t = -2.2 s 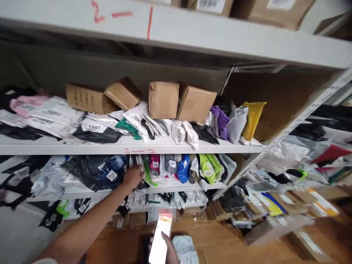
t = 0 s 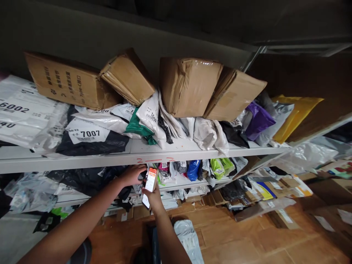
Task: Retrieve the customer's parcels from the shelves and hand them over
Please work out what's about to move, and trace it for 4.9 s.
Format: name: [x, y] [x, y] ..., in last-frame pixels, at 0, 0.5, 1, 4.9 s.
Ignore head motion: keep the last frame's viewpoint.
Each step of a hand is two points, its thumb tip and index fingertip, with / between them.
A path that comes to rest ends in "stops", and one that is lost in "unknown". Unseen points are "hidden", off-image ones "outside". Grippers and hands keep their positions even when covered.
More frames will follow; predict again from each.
smartphone: [150, 187] [150, 189] [144, 182] hidden
right hand: [143, 188]/[145, 178] [143, 193]/[146, 183] [138, 194]/[141, 180] unknown

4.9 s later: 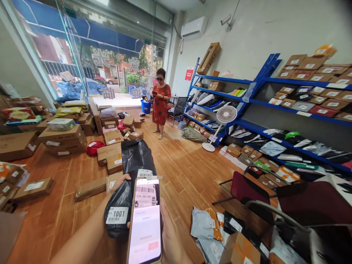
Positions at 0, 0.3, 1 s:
black plastic parcel labeled 1001: [130, 185] [130, 186] [129, 192]
right hand: [161, 200]/[142, 199] [164, 202]/[146, 198] [160, 224]/[155, 202]

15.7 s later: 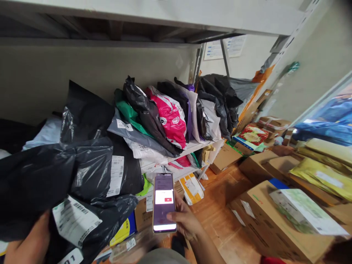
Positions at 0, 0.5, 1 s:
smartphone: [164, 202] [156, 202] [154, 205]
right hand: [168, 218]/[165, 188] [159, 198]/[157, 186] [157, 193]/[155, 189]

